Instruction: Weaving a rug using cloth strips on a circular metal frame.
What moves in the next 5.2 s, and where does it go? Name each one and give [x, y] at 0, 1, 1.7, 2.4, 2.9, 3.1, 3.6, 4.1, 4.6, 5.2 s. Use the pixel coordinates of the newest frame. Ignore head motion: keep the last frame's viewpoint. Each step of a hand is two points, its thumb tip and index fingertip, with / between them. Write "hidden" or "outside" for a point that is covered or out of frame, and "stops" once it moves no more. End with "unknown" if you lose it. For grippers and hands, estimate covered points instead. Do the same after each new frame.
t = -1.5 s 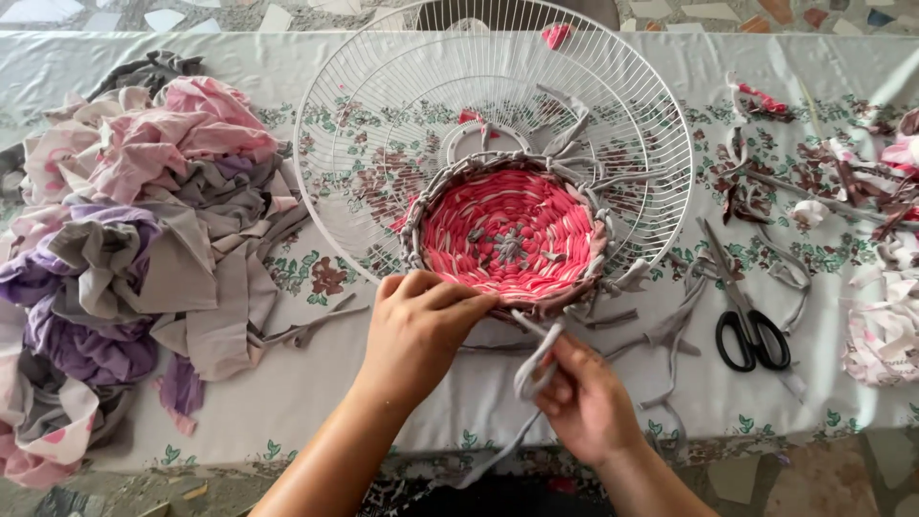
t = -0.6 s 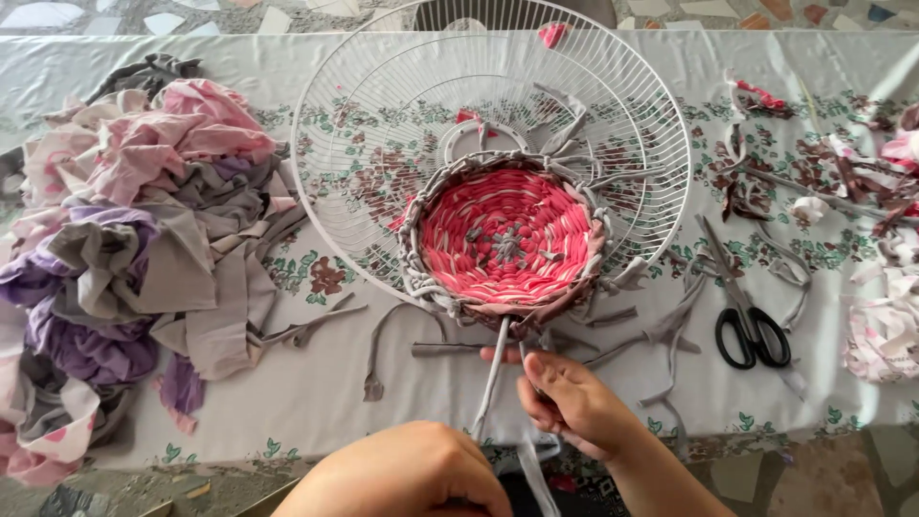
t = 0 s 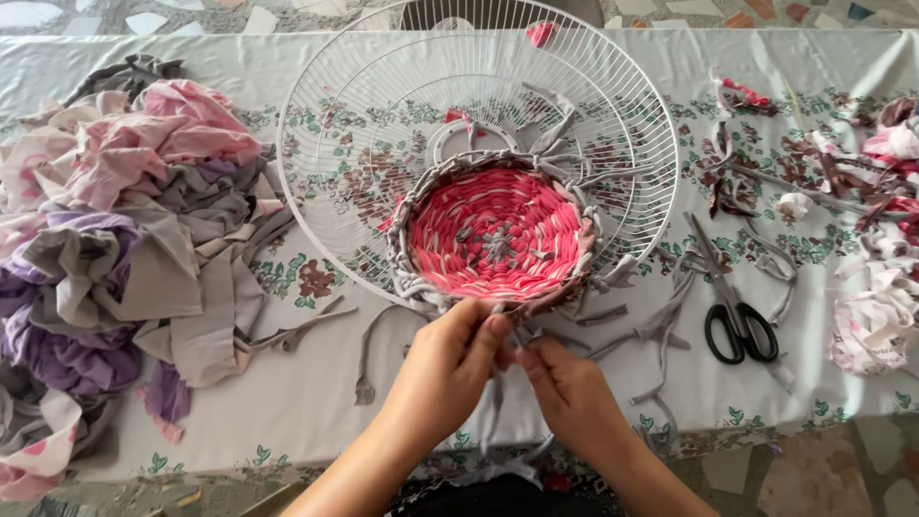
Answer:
long grey cloth strip: [505, 345] [498, 335] [548, 374] [526, 330] [536, 303] [534, 308] [514, 308] [516, 304] [510, 311] [499, 344]
left hand: [497, 323]/[504, 334] [495, 366]/[509, 371] [489, 371]/[496, 356] [462, 359]/[469, 350] [506, 315]/[498, 312] [497, 326]/[496, 311] [487, 323]/[481, 306] [467, 317]/[462, 315] [473, 317]/[465, 318] [505, 386]/[526, 370]
right hand: [525, 366]/[517, 368] [522, 363]/[505, 340] [637, 399]/[630, 416] [589, 324]/[592, 323] [585, 308]/[583, 312] [579, 302]/[576, 301] [555, 298]/[548, 282] [581, 304]/[568, 297] [555, 312]/[549, 310] [560, 349]/[539, 312]

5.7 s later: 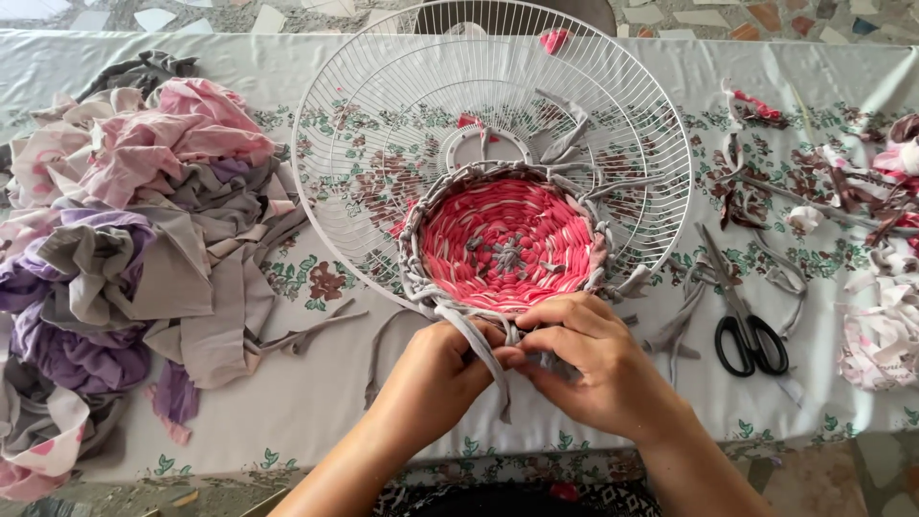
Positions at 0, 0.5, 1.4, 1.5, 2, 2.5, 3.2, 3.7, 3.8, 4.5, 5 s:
long grey cloth strip: [497, 348] [521, 345] [559, 361] [556, 363] [531, 347] [525, 348] [520, 341] [508, 355] [515, 356] stops
left hand: [513, 361]/[500, 368] [511, 365]/[519, 347] [511, 374]/[509, 366] [512, 378]/[510, 368] [484, 365]/[490, 356] [473, 374]/[472, 373] [500, 348]/[502, 369] [509, 366]/[505, 378] [503, 365]/[503, 375] [507, 379]/[499, 384] [504, 349]/[506, 353]
right hand: [524, 375]/[525, 350] [537, 357]/[533, 343] [680, 357]/[680, 380] [656, 344]/[654, 340] [580, 350]/[585, 346] [596, 368]/[595, 372] [547, 356]/[539, 365] [507, 417]/[512, 417] [533, 384]/[542, 391] [522, 362]/[527, 355] [539, 345]/[534, 350]

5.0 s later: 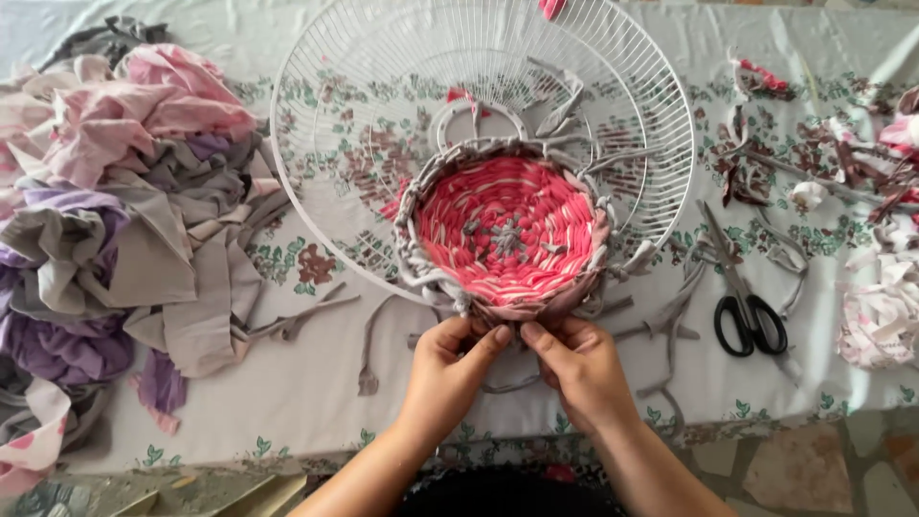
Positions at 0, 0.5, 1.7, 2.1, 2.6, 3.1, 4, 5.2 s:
long grey cloth strip: [513, 342] [523, 349] [512, 344] [517, 342] [517, 346] [519, 346] [532, 335] [528, 305]
left hand: [501, 339]/[503, 343] [500, 331]/[510, 335] [498, 320]/[495, 338] [482, 326]/[490, 338] [509, 354]/[512, 350] [505, 345]/[511, 341] [505, 337]/[518, 298] [400, 275]/[414, 271]
right hand: [536, 334]/[532, 339] [550, 328]/[539, 316] [526, 341]/[523, 346] [545, 344]/[536, 342] [541, 348]/[549, 356] [538, 366]/[532, 364] [555, 356]/[538, 345] [575, 319]/[575, 298]

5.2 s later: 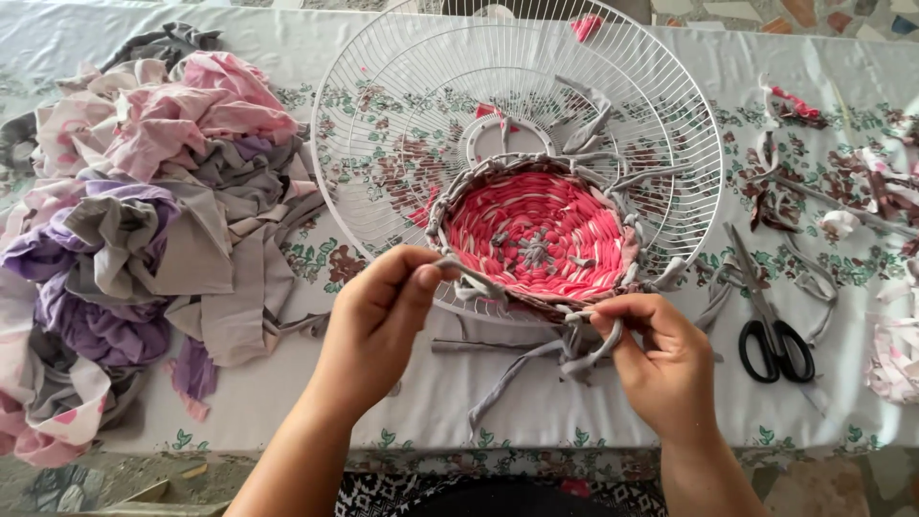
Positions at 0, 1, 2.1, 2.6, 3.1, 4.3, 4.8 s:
round pink and grey woven rug: [536, 238] [541, 242] [542, 248] [552, 247] [548, 246] stops
long grey cloth strip: [553, 313] [521, 320] [531, 322] [534, 309] [536, 311] [557, 352] [565, 362]
left hand: [432, 277]/[445, 274] [495, 326]/[501, 273] [530, 301]/[523, 301] [525, 332]/[532, 281] [524, 330]/[528, 291] [524, 346]/[537, 334] [549, 362]/[565, 348]
right hand: [597, 330]/[599, 310] [537, 329]/[539, 325] [532, 345]/[538, 306] [553, 318]/[551, 302] [552, 319]/[556, 311] [574, 371]/[589, 339] [569, 360]/[590, 327]

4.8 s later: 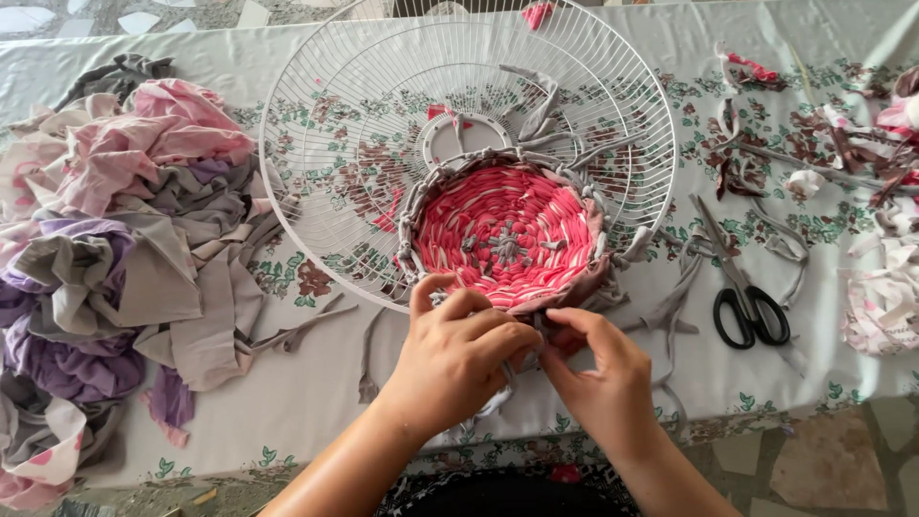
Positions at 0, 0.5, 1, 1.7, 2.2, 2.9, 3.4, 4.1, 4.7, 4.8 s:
long grey cloth strip: [534, 349] [551, 348] [552, 356] [540, 332] [542, 335] [539, 341] [558, 344] [539, 341] [500, 328] [499, 336]
left hand: [516, 350]/[530, 335] [525, 352]/[550, 331] [538, 341]/[556, 318] [529, 343]/[538, 313] [531, 334]/[533, 313] [531, 336]/[548, 306] [526, 332]/[543, 316] [472, 328]/[496, 297] [448, 317]/[458, 307] [449, 327]/[462, 313]
right hand: [542, 346]/[558, 312] [564, 350]/[559, 334] [567, 362]/[564, 344] [562, 322]/[550, 315] [560, 328]/[556, 320] [564, 341]/[561, 321] [588, 344]/[584, 325] [635, 355]/[634, 361] [590, 302]/[573, 291] [579, 319]/[564, 303]

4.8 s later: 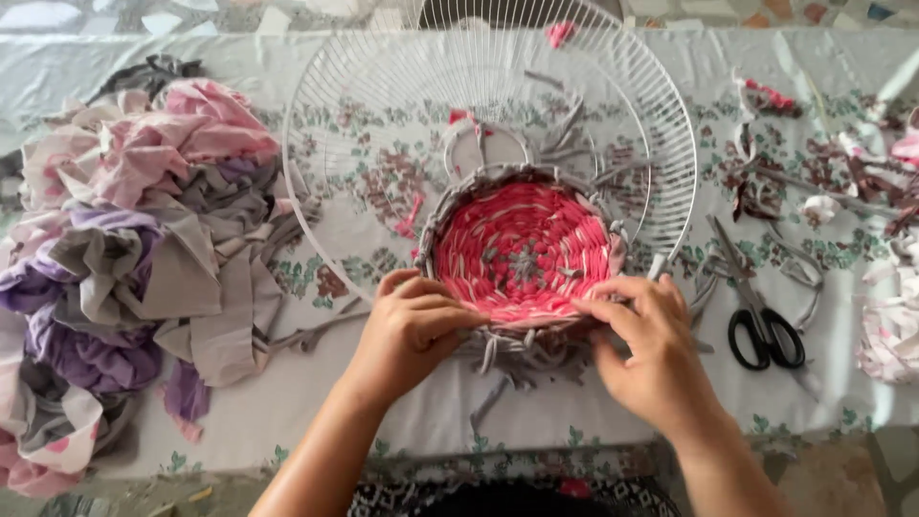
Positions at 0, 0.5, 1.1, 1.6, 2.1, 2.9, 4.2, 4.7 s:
long grey cloth strip: [514, 346] [508, 359] [541, 351] [544, 349] [544, 344] [528, 331] [598, 352] [557, 349]
left hand: [465, 335]/[479, 322] [477, 343]/[490, 322] [495, 343]/[508, 321] [485, 346]/[503, 329] [480, 333]/[483, 311] [490, 338]/[487, 318] [561, 366]/[578, 352] [570, 324]/[563, 333]
right hand: [594, 333]/[580, 316] [514, 392]/[507, 404] [550, 368]/[555, 354] [572, 358]/[576, 297] [577, 360]/[566, 329] [563, 358]/[569, 366] [610, 359]/[597, 362] [576, 383]/[567, 371]

